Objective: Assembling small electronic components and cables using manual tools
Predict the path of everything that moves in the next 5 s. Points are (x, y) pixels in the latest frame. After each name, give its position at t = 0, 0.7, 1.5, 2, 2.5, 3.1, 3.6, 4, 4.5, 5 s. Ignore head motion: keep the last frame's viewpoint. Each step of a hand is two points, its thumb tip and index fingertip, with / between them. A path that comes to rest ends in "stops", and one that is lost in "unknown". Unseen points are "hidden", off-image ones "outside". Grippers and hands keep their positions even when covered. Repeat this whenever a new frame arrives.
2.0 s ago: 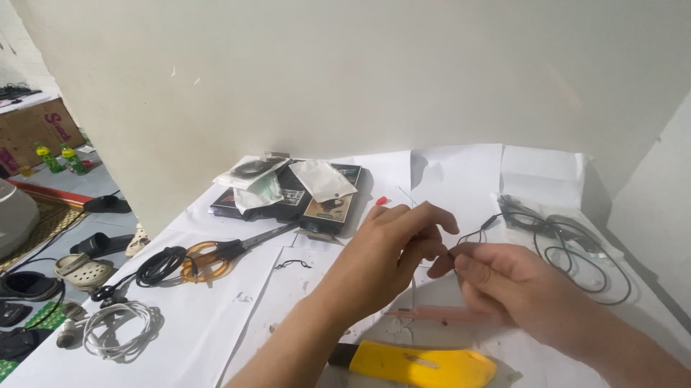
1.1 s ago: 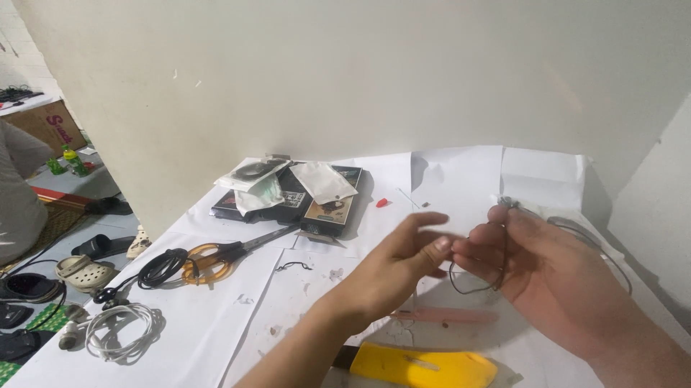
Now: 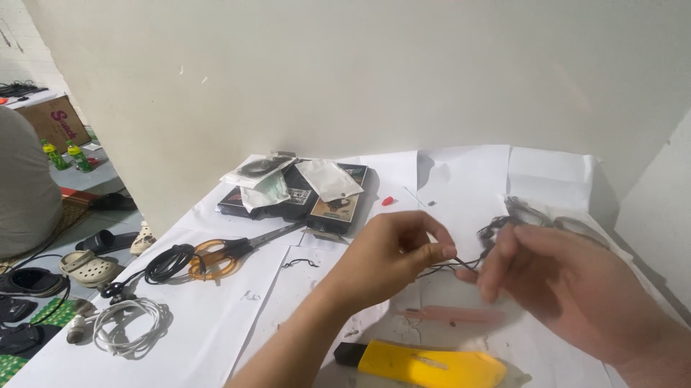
black wired earphones: (486, 244) (465, 237) (498, 219) (481, 229) (461, 244) (458, 236) (482, 216) (509, 219) (508, 223) (466, 237)
left hand: (451, 255)/(449, 255) (453, 242)/(460, 228) (479, 273)/(479, 268) (450, 258)/(445, 246) (453, 245)/(448, 232) (458, 245)/(448, 230) (474, 244)/(471, 235) (486, 269)/(485, 269) (469, 255)/(462, 249) (441, 233)/(452, 221)
right hand: (526, 224)/(502, 257) (472, 255)/(455, 265) (513, 224)/(476, 201) (516, 222)/(480, 233) (474, 253)/(451, 286) (464, 255)/(458, 269) (514, 223)/(449, 225) (565, 207)/(482, 190) (539, 205)/(489, 231) (467, 255)/(447, 269)

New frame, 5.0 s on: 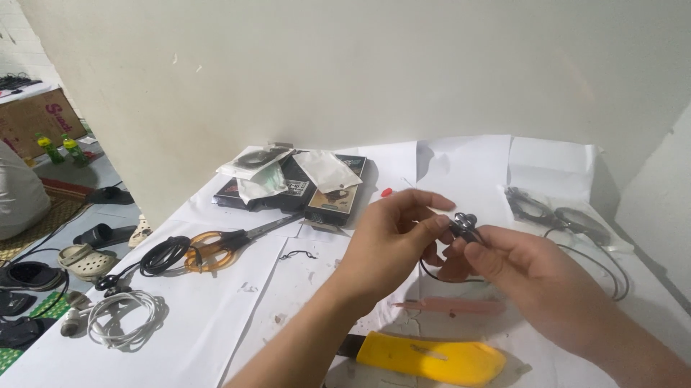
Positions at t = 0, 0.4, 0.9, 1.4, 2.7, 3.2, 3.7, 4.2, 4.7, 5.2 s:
black wired earphones: (466, 230) (470, 226) (487, 210) (531, 206) (483, 218) (517, 205) (479, 240) (492, 217) (520, 207) (476, 240)
left hand: (441, 225)/(452, 213) (452, 232)/(447, 206) (471, 254)/(480, 241) (457, 258)/(472, 252) (468, 245)/(472, 234) (461, 252)/(475, 251) (442, 229)/(448, 214) (473, 243)/(492, 243) (458, 247)/(479, 256) (453, 240)/(452, 220)
right hand: (467, 247)/(446, 262) (460, 246)/(451, 251) (540, 197)/(448, 217) (658, 167)/(518, 178) (502, 227)/(476, 220) (632, 162)/(497, 179) (512, 216)/(456, 267) (526, 206)/(460, 222) (616, 170)/(511, 205) (478, 256)/(459, 276)

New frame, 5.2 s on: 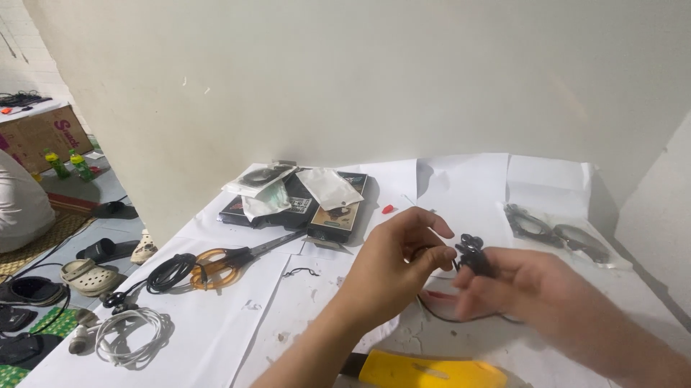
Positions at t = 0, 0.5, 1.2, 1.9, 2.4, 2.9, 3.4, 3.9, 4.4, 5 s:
black wired earphones: (473, 257) (484, 234) (523, 228) (480, 247) (464, 265) (513, 233) (512, 235) (520, 237) (528, 233) (471, 268)
left hand: (450, 257)/(449, 238) (472, 267)/(478, 261) (440, 246)/(452, 243) (444, 243)/(464, 232) (376, 207)/(391, 190) (346, 209)/(351, 192) (488, 328)/(480, 298) (499, 329)/(496, 323) (460, 294)/(473, 289) (435, 249)/(444, 241)
right hand: (476, 272)/(458, 292) (493, 247)/(470, 242) (627, 192)/(530, 242) (494, 245)/(455, 257) (461, 287)/(455, 307) (562, 207)/(523, 241) (568, 201)/(530, 235) (585, 203)/(544, 228) (608, 200)/(558, 234) (494, 243)/(478, 300)

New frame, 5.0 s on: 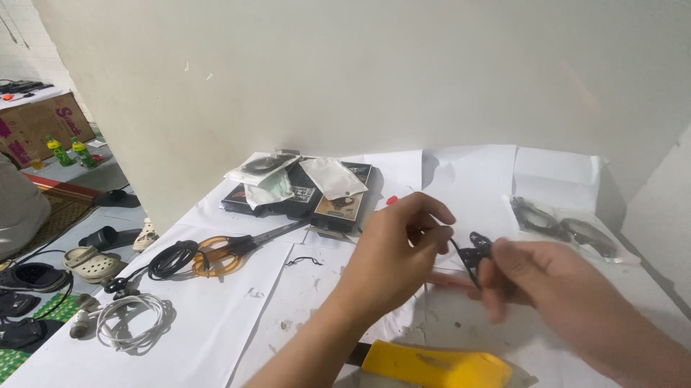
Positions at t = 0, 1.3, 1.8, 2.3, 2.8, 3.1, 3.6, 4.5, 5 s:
black wired earphones: (477, 257) (481, 253) (491, 229) (516, 227) (474, 252) (503, 222) (511, 228) (496, 239) (515, 222)
left hand: (441, 237)/(450, 229) (443, 247)/(457, 236) (467, 266)/(483, 259) (434, 285)/(467, 283) (438, 255)/(459, 245) (457, 255)/(490, 261) (432, 274)/(466, 285) (460, 258)/(483, 254) (466, 295)/(501, 298)
right hand: (501, 232)/(483, 290) (516, 220)/(469, 291) (507, 230)/(465, 236) (655, 176)/(516, 241) (479, 250)/(455, 282) (533, 209)/(469, 218) (584, 190)/(498, 233) (507, 222)/(462, 258) (543, 207)/(513, 232)

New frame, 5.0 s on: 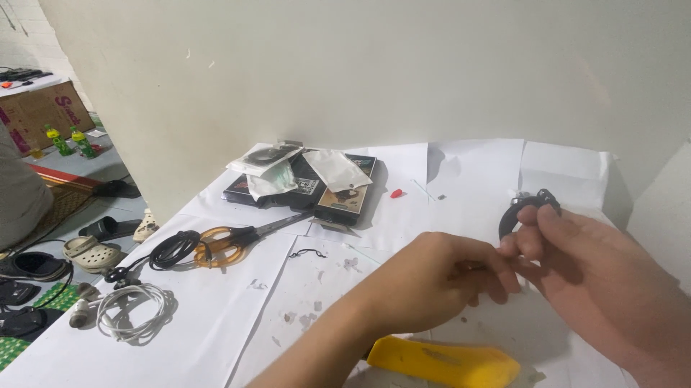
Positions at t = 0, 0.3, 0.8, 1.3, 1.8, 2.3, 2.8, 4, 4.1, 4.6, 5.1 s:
black wired earphones: (525, 216) (497, 238) (489, 261) (485, 234) (477, 237) (478, 237) (477, 240) stops
left hand: (473, 288)/(508, 292) (483, 249)/(476, 220) (487, 278)/(503, 255) (496, 245)/(509, 236) (493, 268)/(505, 231) (508, 260)/(513, 233) (496, 266)/(511, 240) (489, 262)/(503, 240) (486, 263)/(497, 245) stops
right hand: (554, 200)/(522, 226) (512, 241)/(488, 267) (488, 271)/(481, 310) (510, 238)/(484, 269) (509, 233)/(483, 254) (507, 230)/(483, 250) (503, 232)/(478, 245) (504, 239)/(480, 257) (499, 239)/(477, 261) (495, 241)/(474, 260) (495, 237)/(471, 255)

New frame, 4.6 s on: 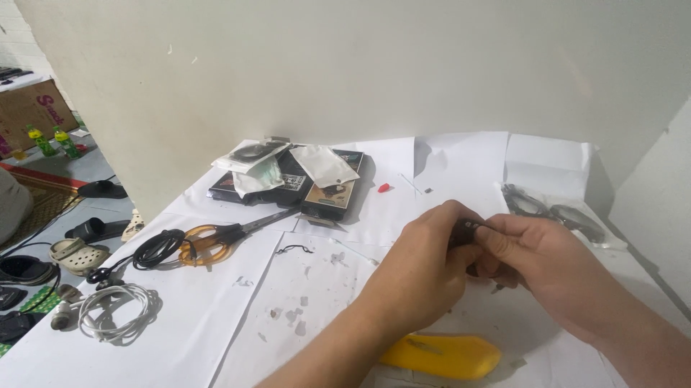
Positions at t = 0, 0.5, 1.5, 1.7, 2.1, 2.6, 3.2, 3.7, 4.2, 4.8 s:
black wired earphones: (465, 234) (467, 236) (461, 237) (462, 238) (459, 249) (464, 245) (450, 245) (448, 238) (436, 234) (469, 255)
left hand: (472, 252)/(482, 239) (471, 253)/(482, 239) (469, 251)/(478, 235) (471, 251)/(477, 233) (452, 261)/(463, 241) (465, 250)/(468, 242) (436, 237)/(440, 227) (432, 229)/(437, 217) (425, 225)/(428, 215) (456, 246)/(463, 237)
right hand: (483, 233)/(463, 253) (483, 229)/(460, 248) (480, 229)/(459, 243) (479, 228)/(457, 246) (478, 260)/(460, 253) (474, 243)/(471, 240) (485, 274)/(467, 250) (459, 277)/(446, 260) (477, 252)/(472, 244) (501, 223)/(485, 219)

